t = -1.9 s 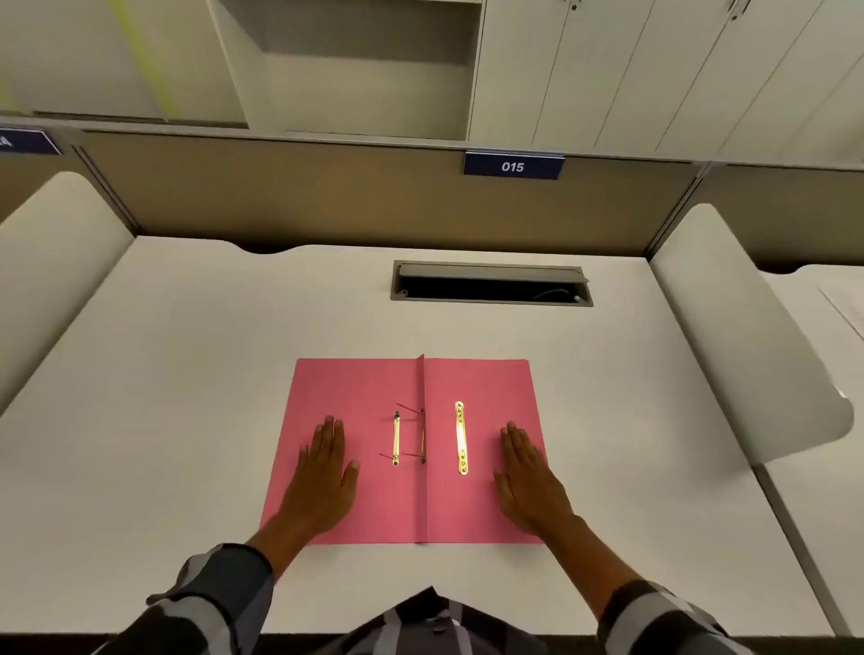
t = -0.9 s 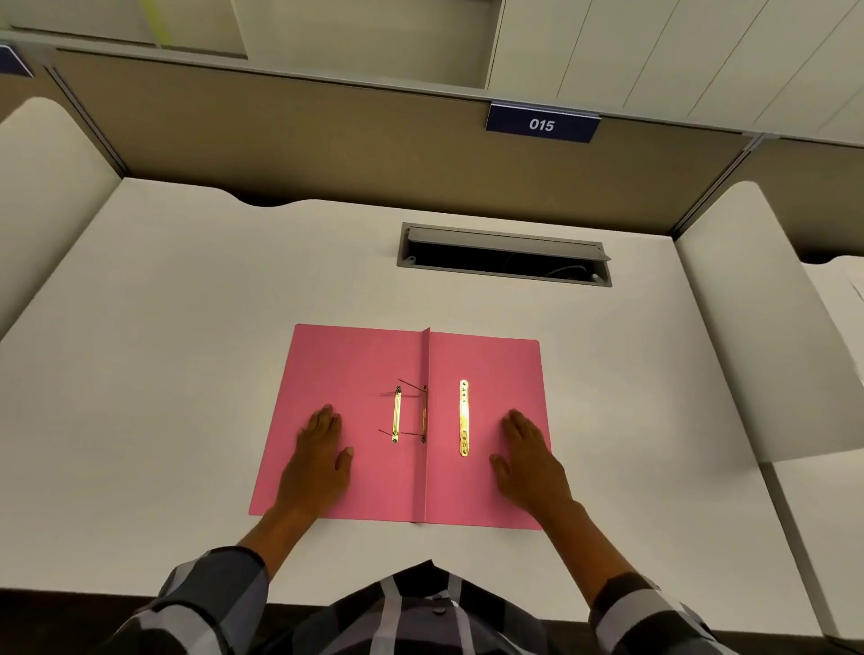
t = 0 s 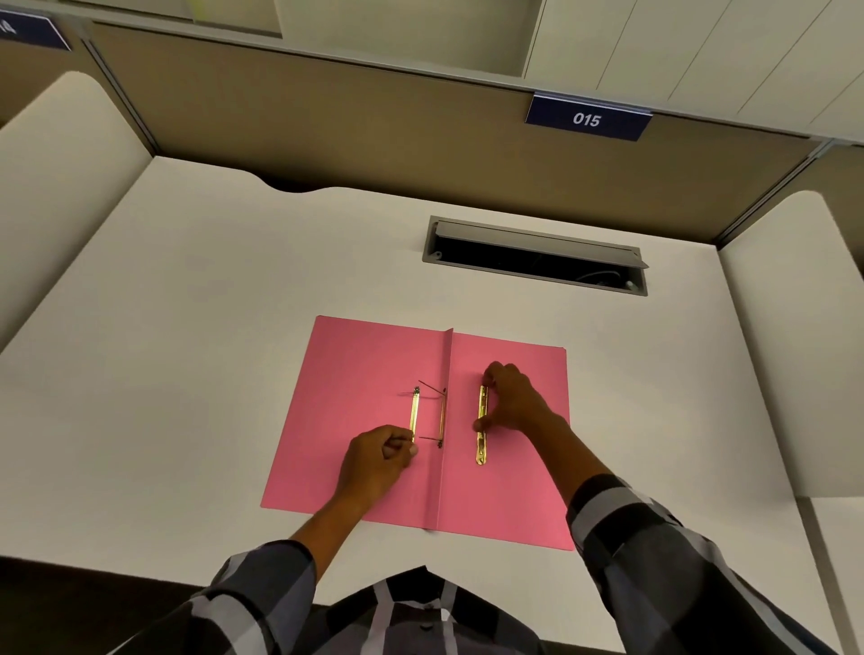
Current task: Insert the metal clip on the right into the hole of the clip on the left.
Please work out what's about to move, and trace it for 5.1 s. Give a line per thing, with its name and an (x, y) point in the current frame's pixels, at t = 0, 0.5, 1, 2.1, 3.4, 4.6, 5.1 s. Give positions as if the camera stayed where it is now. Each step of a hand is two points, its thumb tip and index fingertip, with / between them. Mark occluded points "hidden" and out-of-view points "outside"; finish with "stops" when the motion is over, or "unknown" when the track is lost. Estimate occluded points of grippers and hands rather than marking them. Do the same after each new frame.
gold metal clip bar with holes: (482, 425) (481, 424) (448, 407) (438, 414) stops
left hand: (413, 449)/(409, 436) (425, 443)/(427, 436) (432, 441)/(433, 429) (428, 444)/(431, 432) (430, 402)/(436, 386) (426, 414)/(433, 397) (415, 419)/(426, 401)
right hand: (472, 431)/(487, 385) (478, 421)/(486, 384) (447, 399)/(459, 367) (442, 407)/(450, 376) (443, 405)/(449, 376) (443, 406)/(443, 374) (440, 412)/(444, 381)

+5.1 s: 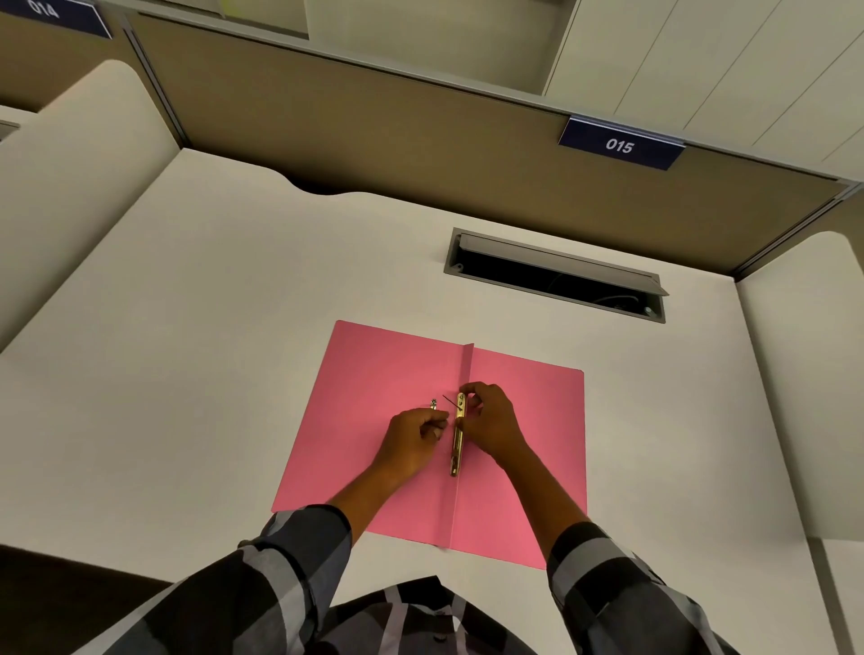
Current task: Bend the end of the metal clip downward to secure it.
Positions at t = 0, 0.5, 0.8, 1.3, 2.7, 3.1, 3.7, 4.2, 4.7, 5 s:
left hand: (431, 432)/(443, 415) (461, 486)/(462, 436) (462, 490)/(463, 444) (460, 494)/(460, 448) (457, 494)/(459, 445) (457, 494)/(458, 444) (458, 493)/(458, 443) (454, 496)/(459, 443) (446, 496)/(461, 437) (444, 498)/(460, 438)
right hand: (457, 427)/(462, 395) (462, 422)/(468, 387) (464, 422)/(466, 396) (475, 407)/(477, 404) (468, 405)/(467, 397) (461, 402)/(466, 397) (465, 401)/(471, 401) (468, 397)/(472, 398) (485, 398)/(489, 396) (481, 455)/(482, 433)

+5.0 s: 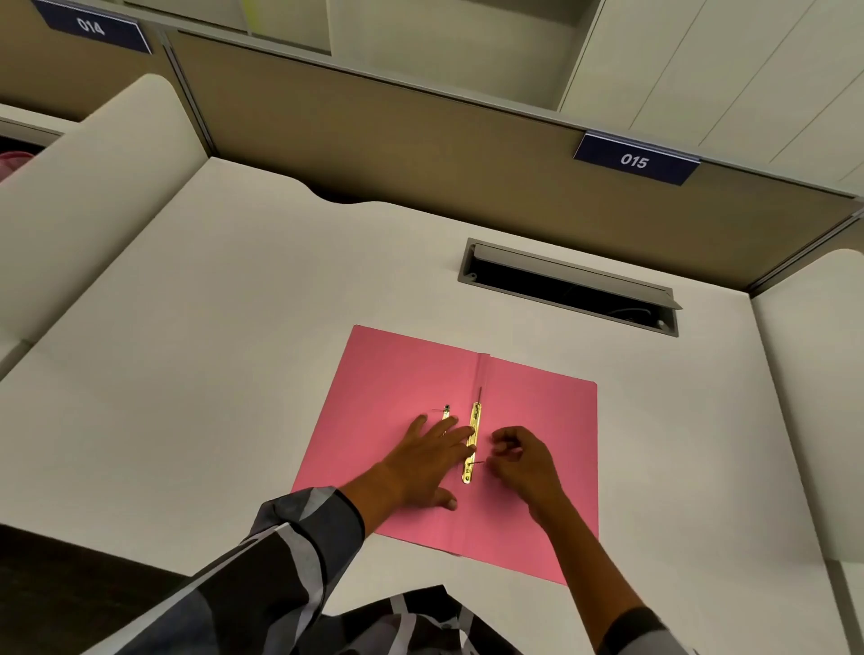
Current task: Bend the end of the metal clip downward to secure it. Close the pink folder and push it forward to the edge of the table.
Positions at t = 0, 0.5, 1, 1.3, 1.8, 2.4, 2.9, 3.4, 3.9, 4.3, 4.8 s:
left hand: (455, 504)/(471, 444) (449, 506)/(472, 445) (449, 504)/(472, 444) (449, 504)/(472, 444) (449, 502)/(471, 444) (449, 505)/(472, 443) (448, 505)/(472, 444) (433, 458)/(436, 407) (357, 425)/(319, 408) (352, 412)/(324, 410) (344, 399)/(322, 405)
right hand: (492, 462)/(494, 441) (484, 468)/(480, 464) (464, 488)/(464, 484) (468, 481)/(466, 483) (462, 490)/(459, 495) (463, 501)/(464, 494) (462, 511)/(469, 491) (460, 516)/(472, 492) (460, 515)/(475, 479) stops

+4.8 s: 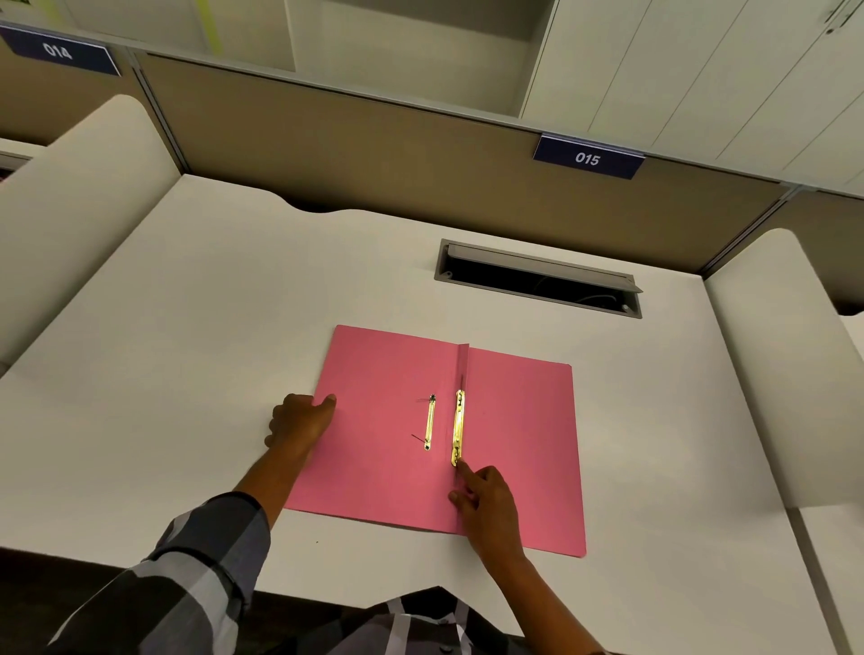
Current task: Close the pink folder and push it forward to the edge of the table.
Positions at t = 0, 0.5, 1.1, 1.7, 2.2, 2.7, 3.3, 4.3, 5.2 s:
pink folder: (444, 436) (447, 433) (490, 435) (523, 434) (524, 444) (515, 445) (517, 444) (519, 445) (457, 397)
left hand: (332, 395)/(310, 403) (321, 379)/(325, 380) (422, 396)/(437, 396) (477, 427)/(481, 433) (443, 445)/(444, 448) (459, 449)/(445, 444) (463, 461)/(466, 450) (464, 457)/(475, 446) (392, 410)/(396, 398)
right hand: (451, 495)/(460, 462) (452, 495)/(461, 461) (482, 443)/(479, 432) (568, 438)/(544, 448) (612, 461)/(583, 475) (559, 510)/(583, 481) (559, 511)/(584, 482) (598, 501)/(586, 483) (535, 444)/(523, 430)

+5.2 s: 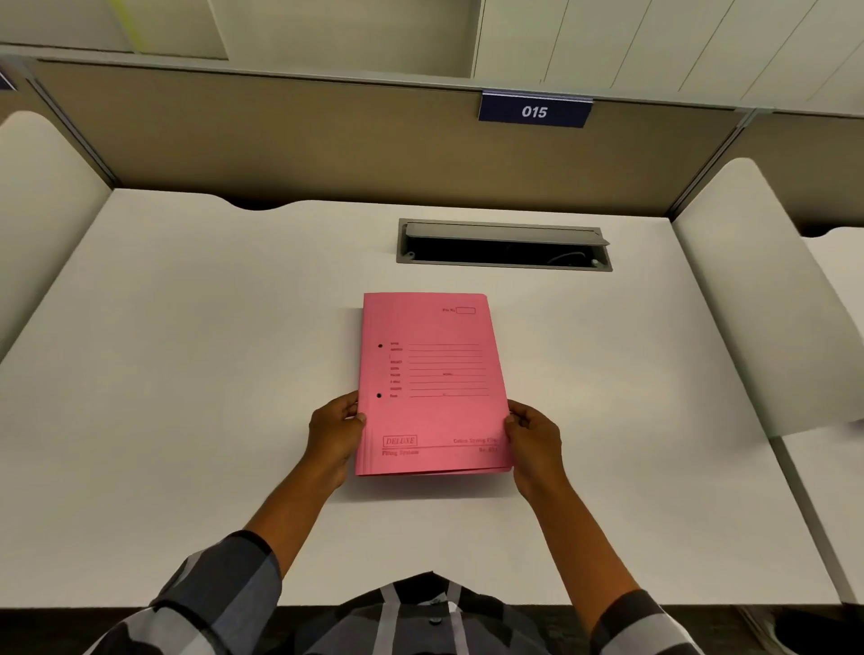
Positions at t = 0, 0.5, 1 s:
pink folder: (431, 381) (340, 306) (315, 265)
left hand: (364, 405)/(368, 392) (264, 329)/(275, 317) (247, 283)/(254, 274)
right hand: (513, 416)/(500, 404) (412, 343)/(398, 326) (373, 298)/(354, 292)

